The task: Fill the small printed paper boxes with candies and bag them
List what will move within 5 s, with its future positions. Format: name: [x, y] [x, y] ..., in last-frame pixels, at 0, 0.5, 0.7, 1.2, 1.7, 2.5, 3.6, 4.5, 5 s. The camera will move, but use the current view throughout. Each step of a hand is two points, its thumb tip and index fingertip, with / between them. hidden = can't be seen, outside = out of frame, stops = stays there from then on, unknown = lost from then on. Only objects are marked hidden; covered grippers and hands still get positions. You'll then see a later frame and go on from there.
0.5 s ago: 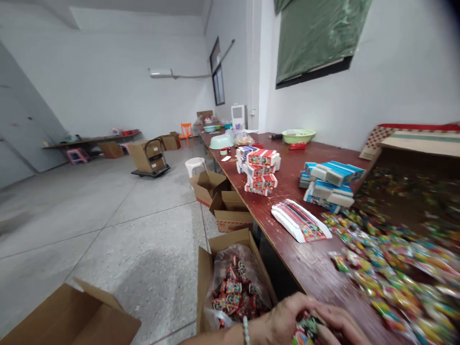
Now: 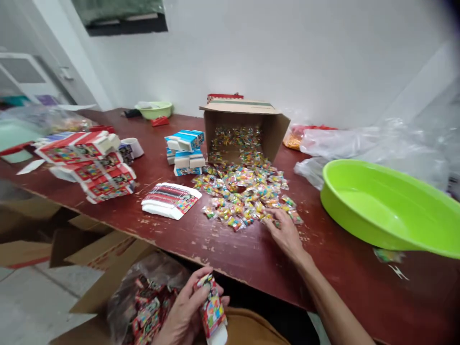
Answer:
small printed paper box: [212, 309] [205, 294] [202, 288] [222, 281] [222, 286] [200, 296] hidden hidden hidden
small printed paper box: hidden hidden hidden hidden hidden hidden hidden [215, 246] [220, 280]
small clear candy packet: [268, 219] [274, 237] [273, 241] hidden hidden hidden hidden hidden hidden
right hand: [262, 219]/[261, 213] [273, 231]/[275, 221] [273, 236]/[275, 232] [229, 260]/[228, 260] [227, 266]/[223, 265] [209, 281]/[204, 278] [220, 264]/[215, 262] [226, 236]/[226, 226] unknown

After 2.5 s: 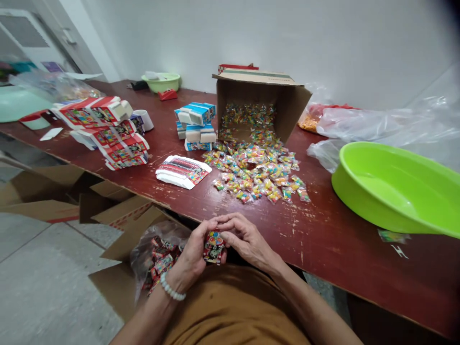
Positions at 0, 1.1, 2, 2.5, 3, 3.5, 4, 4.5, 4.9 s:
small printed paper box: hidden hidden [226, 211] [232, 235] [231, 230] [234, 236] [236, 229] [235, 217] [238, 212]
left hand: [220, 221]/[229, 218] [193, 179]/[187, 170] [226, 215]/[217, 200] [242, 252]/[251, 233] [242, 240]/[241, 234] [241, 257]/[247, 247] [243, 249]/[249, 240] [243, 232]/[245, 224] [253, 226]/[247, 223]
right hand: [222, 235]/[217, 233] [230, 227]/[225, 225] [237, 203]/[236, 196] unknown

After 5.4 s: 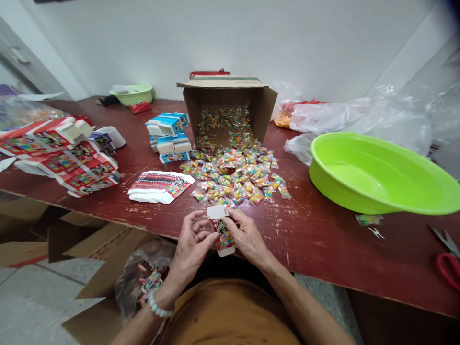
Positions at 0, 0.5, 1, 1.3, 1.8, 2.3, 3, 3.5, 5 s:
small printed paper box: [223, 233] [218, 241] [214, 244] [214, 244] [214, 246] [217, 247] [200, 276] [201, 255] [205, 257]
small clear candy packet: [268, 193] [268, 193] [268, 193] [268, 193] [268, 193] [268, 193] [268, 197] [223, 230] hidden
left hand: [221, 233]/[206, 214] [218, 228]/[217, 225] [214, 220]/[221, 222] [212, 215]/[228, 228] [215, 217]/[229, 226] [218, 216]/[230, 236] [197, 263]/[199, 261] [206, 261]/[213, 246] [200, 224]/[222, 227]
right hand: [223, 217]/[218, 208] [223, 221]/[224, 226] [223, 222]/[217, 224] [216, 224]/[217, 225] [221, 226]/[218, 232] [223, 227]/[219, 231] [264, 199]/[263, 191] [232, 223]/[231, 215] [209, 239]/[207, 241]

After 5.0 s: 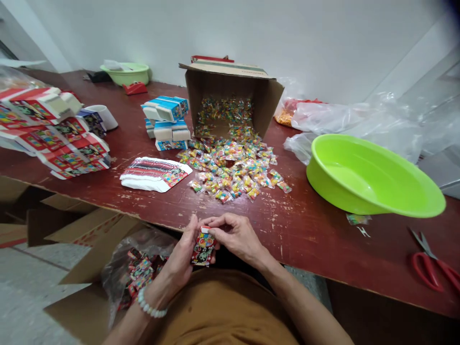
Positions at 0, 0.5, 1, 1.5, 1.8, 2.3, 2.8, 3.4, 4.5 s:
small printed paper box: [203, 247] [187, 253] hidden hidden hidden hidden hidden hidden hidden
small printed paper box: hidden hidden hidden hidden hidden [196, 194] [208, 227] [218, 232] [219, 235]
small printed paper box: hidden hidden hidden hidden hidden hidden hidden [223, 255] [284, 227]
left hand: [199, 214]/[220, 219] [192, 226]/[203, 218] [122, 222]/[124, 216] [169, 190]/[158, 177] [177, 184]/[166, 177] [191, 207]/[183, 191] [200, 216]/[224, 229] [213, 219]/[227, 229] [227, 252]/[232, 248]
right hand: [208, 230]/[206, 231] [192, 242]/[187, 238] [211, 222]/[210, 217] [210, 224]/[206, 223] [210, 223]/[206, 223] [211, 199]/[213, 189] [214, 213]/[215, 196] [240, 223]/[246, 226] [231, 244]/[227, 229]

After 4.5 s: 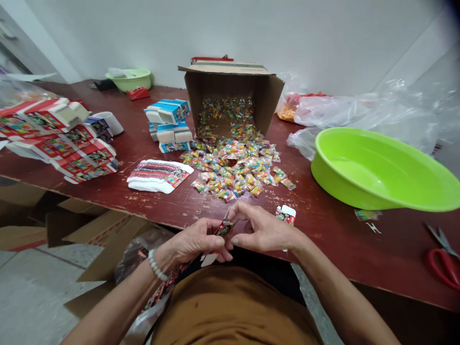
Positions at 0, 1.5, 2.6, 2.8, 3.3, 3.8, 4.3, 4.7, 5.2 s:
small printed paper box: [221, 233] [221, 223] [220, 233] [218, 237] [223, 255] [193, 253] [205, 242] [206, 247] [203, 247]
small clear candy packet: [257, 191] [257, 191] [257, 191] [257, 191] [256, 190] [225, 215] hidden hidden hidden
left hand: [229, 249]/[235, 246] [223, 222]/[217, 203] [215, 206]/[233, 214] [216, 208]/[233, 215] [225, 246]/[226, 237] [204, 256]/[209, 243] [207, 224]/[218, 224] [210, 220]/[217, 224] [203, 215]/[222, 219]
right hand: [234, 241]/[229, 226] [227, 211]/[226, 206] [222, 213]/[221, 215] [224, 217]/[223, 223] [253, 189]/[255, 184] [232, 205]/[234, 203] [219, 219]/[214, 218] [213, 230]/[214, 229] [207, 228]/[209, 233]

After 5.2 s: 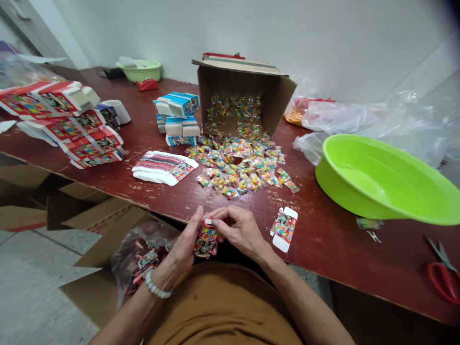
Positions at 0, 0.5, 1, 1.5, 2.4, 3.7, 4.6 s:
small printed paper box: [206, 240] [165, 239] hidden hidden hidden hidden hidden
small printed paper box: [284, 227] [284, 227] [274, 237] [207, 234] [215, 239] [220, 227] [214, 239]
left hand: [208, 208]/[225, 214] [168, 224]/[175, 216] [226, 244]/[232, 249] [218, 223]/[233, 222] [230, 259]/[223, 262] [224, 228]/[209, 204] [215, 215]/[220, 220]
right hand: [212, 221]/[213, 227] [231, 242]/[234, 209] [275, 263]/[263, 247] [221, 279]/[213, 256] [240, 247]/[225, 243] [227, 219]/[231, 203] [222, 218]/[221, 219]

